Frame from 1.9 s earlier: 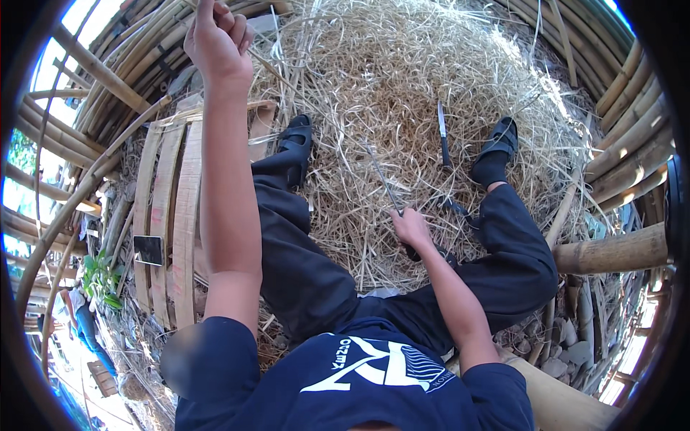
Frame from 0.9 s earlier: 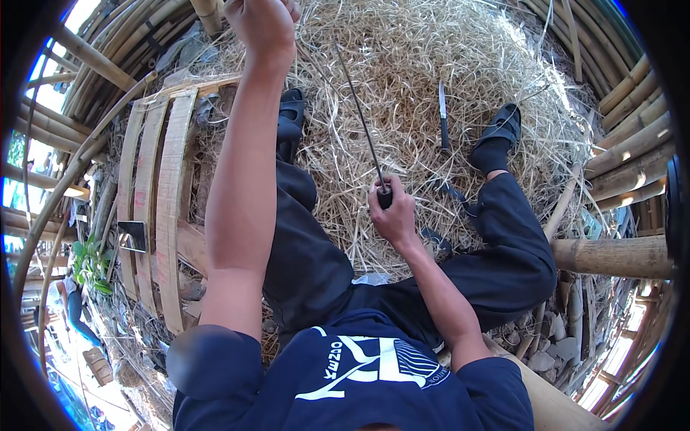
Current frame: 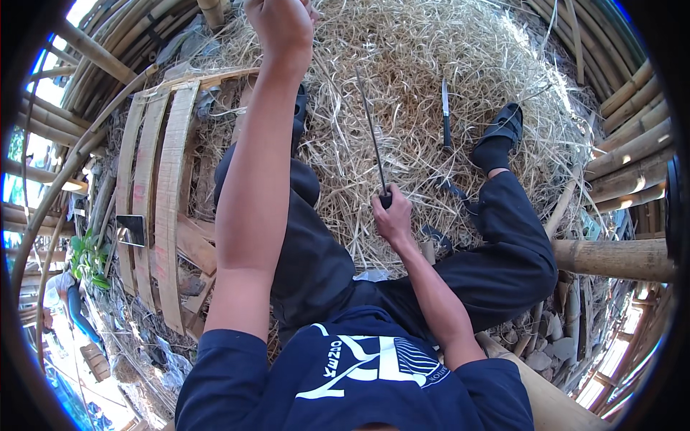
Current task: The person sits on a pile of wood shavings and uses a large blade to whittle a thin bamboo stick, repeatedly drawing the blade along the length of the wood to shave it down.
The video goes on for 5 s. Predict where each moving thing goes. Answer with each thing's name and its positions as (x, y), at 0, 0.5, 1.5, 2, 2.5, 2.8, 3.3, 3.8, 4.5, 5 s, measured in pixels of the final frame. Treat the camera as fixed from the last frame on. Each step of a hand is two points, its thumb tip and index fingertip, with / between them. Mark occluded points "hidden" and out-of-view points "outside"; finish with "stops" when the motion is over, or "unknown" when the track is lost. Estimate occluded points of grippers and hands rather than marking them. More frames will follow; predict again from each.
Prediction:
large machete with black handle: (374, 142) (383, 181) (366, 150) (382, 176) (383, 184) (379, 178) (380, 160) (385, 177) (387, 157) (383, 170)
long thin bamboo stick: (310, 45) (280, 19) (277, 35) (279, 36) (293, 39) (290, 38) (283, 42) (216, 40) (192, 50) (191, 61)
left hand: outside outside outside outside outside outside/(268, 4) outside (129, 13)/(201, 5) (100, 48)/(172, 34) (95, 72)/(151, 46)
right hand: (377, 196)/(383, 196) (380, 210)/(385, 216) (375, 197)/(383, 193) (380, 202)/(381, 208) (386, 206)/(393, 207) (376, 203)/(375, 211) (379, 198)/(389, 197) (377, 194)/(380, 204) (381, 176)/(391, 184) (375, 188)/(381, 203)

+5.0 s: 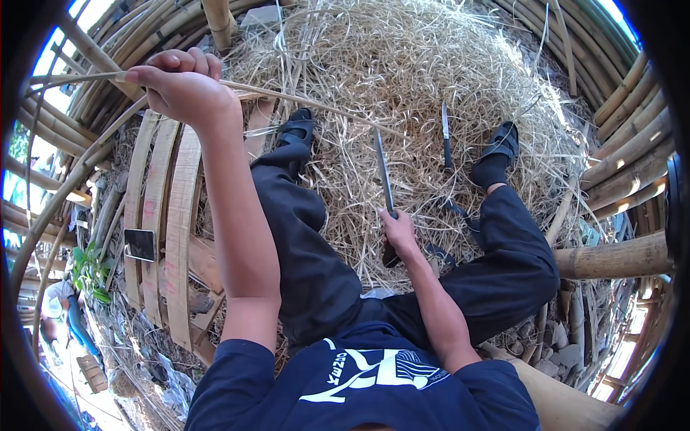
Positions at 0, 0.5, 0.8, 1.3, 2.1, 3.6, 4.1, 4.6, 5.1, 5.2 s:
large machete with black handle: (387, 192) (461, 146) (532, 102) (513, 55) (480, 42) (408, 26) (376, 89) (375, 101) (373, 115) (370, 114)
long thin bamboo stick: (216, 82) (235, 91) (278, 78) (321, 122) (346, 147) (355, 103) (337, 134) (333, 143) (335, 138) (336, 139)
left hand: (120, 80)/(178, 62) (122, 115)/(158, 94) (131, 118)/(158, 97) (129, 221)/(147, 213) (202, 265)/(230, 292) (353, 108)/(369, 109) (334, 124)/(351, 128) (330, 118)/(348, 123) (335, 121)/(352, 127) (337, 124)/(355, 128)
right hand: (380, 209)/(386, 223) (440, 162)/(437, 174) (519, 106)/(506, 113) (496, 51)/(490, 68) (465, 56)/(450, 50) (455, 102)/(456, 104) (433, 133)/(446, 129) (425, 140)/(442, 134) (420, 149)/(440, 141) (420, 150)/(441, 143)

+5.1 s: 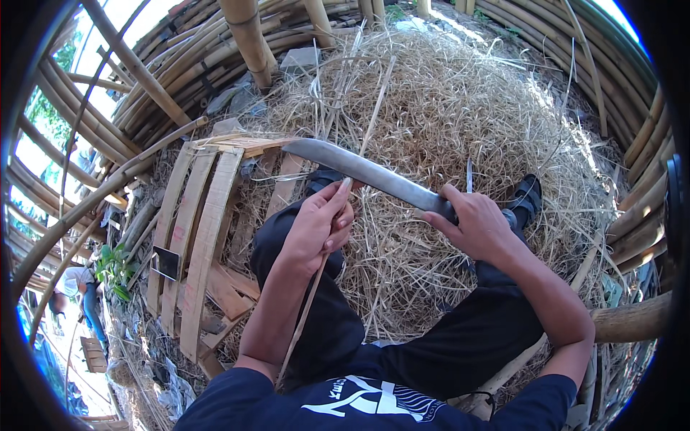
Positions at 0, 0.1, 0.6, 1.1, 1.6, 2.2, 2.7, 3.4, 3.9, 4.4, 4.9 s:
large machete with black handle: (383, 180) (381, 179) (385, 175) (392, 179) (402, 154) (400, 193) (450, 137) (442, 160) (464, 129) (447, 142) (467, 146)
long thin bamboo stick: (343, 203) (344, 203) (336, 208) (342, 206) (344, 210) (349, 211) (353, 224) (362, 229) (365, 233) (361, 233) (348, 220)
left hand: (344, 186)/(360, 192) (345, 190)/(363, 193) (337, 190)/(356, 190) (341, 195)/(355, 201) (343, 198)/(356, 204) (347, 202)/(357, 209) (363, 211)/(372, 220) (365, 217)/(374, 225) (373, 223)/(379, 233) (369, 228)/(376, 237) (350, 218)/(361, 224)
right hand: (425, 217)/(450, 207) (425, 218)/(451, 209) (436, 220)/(457, 213) (447, 209)/(466, 200) (452, 198)/(468, 202) (454, 210)/(471, 205) (477, 185)/(491, 192) (475, 188)/(498, 195) (486, 172)/(503, 188) (476, 182)/(495, 199) (495, 179)/(510, 205)

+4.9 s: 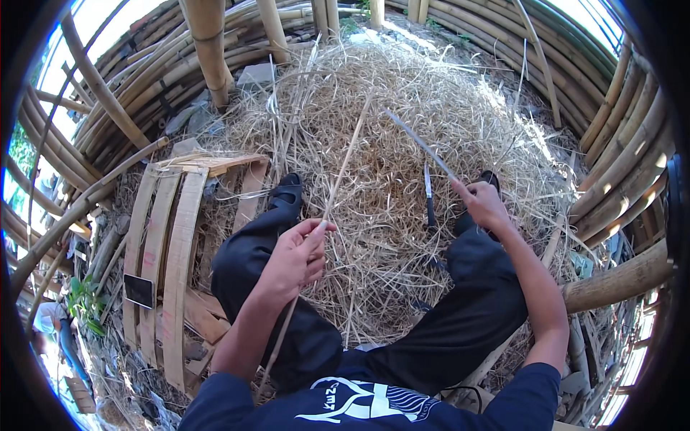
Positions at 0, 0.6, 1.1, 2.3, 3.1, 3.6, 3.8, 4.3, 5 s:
large machete with black handle: (427, 151) (428, 115) (419, 130) (422, 137) (344, 208) (327, 231) (328, 227) (369, 153) (324, 224)
long thin bamboo stick: (321, 228) (344, 226) (368, 222) (344, 212) (351, 223) (357, 218) (361, 213) (357, 211) (351, 209)
left hand: (323, 227)/(334, 231) (348, 221)/(359, 222) (366, 220)/(383, 229) (341, 228)/(350, 213) (348, 229)/(359, 220) (353, 240)/(353, 248) (353, 239)/(355, 249) (349, 239)/(359, 239) (344, 236)/(352, 236)
right hand: (456, 179)/(472, 201) (404, 163)/(411, 175) (391, 163)/(401, 174) (433, 179)/(440, 191) (395, 237)/(426, 227) (382, 249)/(416, 234) (385, 244)/(419, 229) (411, 194)/(432, 213) (378, 242)/(409, 238)

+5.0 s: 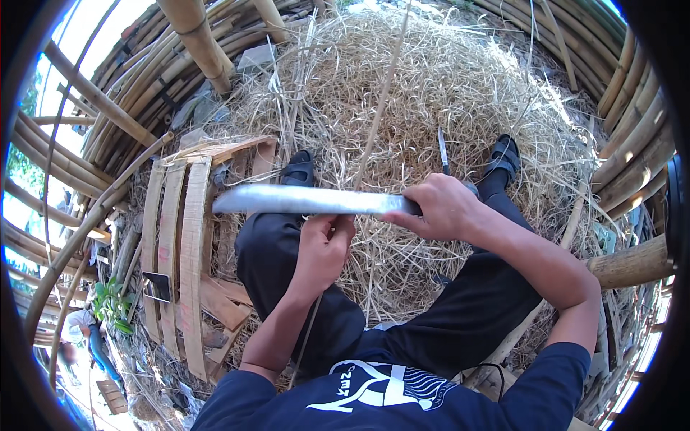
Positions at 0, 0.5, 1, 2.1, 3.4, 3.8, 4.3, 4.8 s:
large machete with black handle: (329, 201) (341, 195) (367, 181) (378, 153) (365, 185) (378, 182) (535, 96) (367, 192)
long thin bamboo stick: (357, 183) (358, 180) (342, 198) (328, 196) (309, 205) (314, 206) (312, 199) (331, 201)
left hand: (350, 213)/(360, 212) (352, 213)/(364, 210) (347, 216)/(352, 198) (328, 199)/(342, 190) (307, 197)/(318, 198) (313, 194)/(319, 202) (310, 213)/(323, 199) (330, 210)/(340, 202)
right hand: (386, 217)/(422, 210) (399, 206)/(432, 198) (417, 199)/(445, 190) (432, 183)/(453, 177) (430, 194)/(460, 185) (436, 188)/(465, 178) (520, 115)/(524, 146) (425, 216)/(446, 202)

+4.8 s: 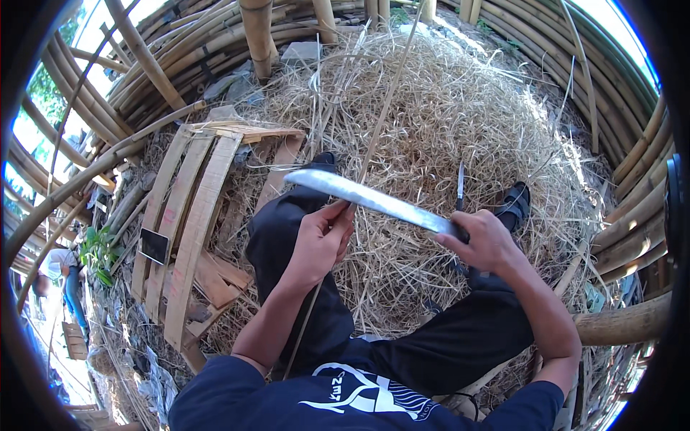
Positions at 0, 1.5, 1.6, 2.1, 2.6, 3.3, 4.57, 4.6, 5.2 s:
large machete with black handle: (386, 205) (549, 167) (589, 143) (428, 155) (395, 172) (397, 199) (392, 203) (392, 203) (403, 197)
long thin bamboo stick: (353, 205) (346, 214) (326, 214) (349, 210) (356, 189) (330, 207) (335, 207) (336, 207) (343, 206)
left hand: (351, 213)/(361, 208) (335, 239)/(350, 231) (324, 222)/(335, 211) (351, 221)/(352, 216) (357, 192)/(361, 193) (345, 196)/(357, 205) (340, 201)/(338, 213) (340, 202)/(338, 213) (351, 202)/(350, 211)
right hand: (436, 238)/(456, 231) (541, 160)/(543, 177) (564, 168)/(556, 189) (490, 204)/(493, 199) (454, 219)/(457, 211) (464, 223)/(470, 205) (450, 231)/(471, 219) (451, 229)/(472, 218) (463, 219)/(485, 206)

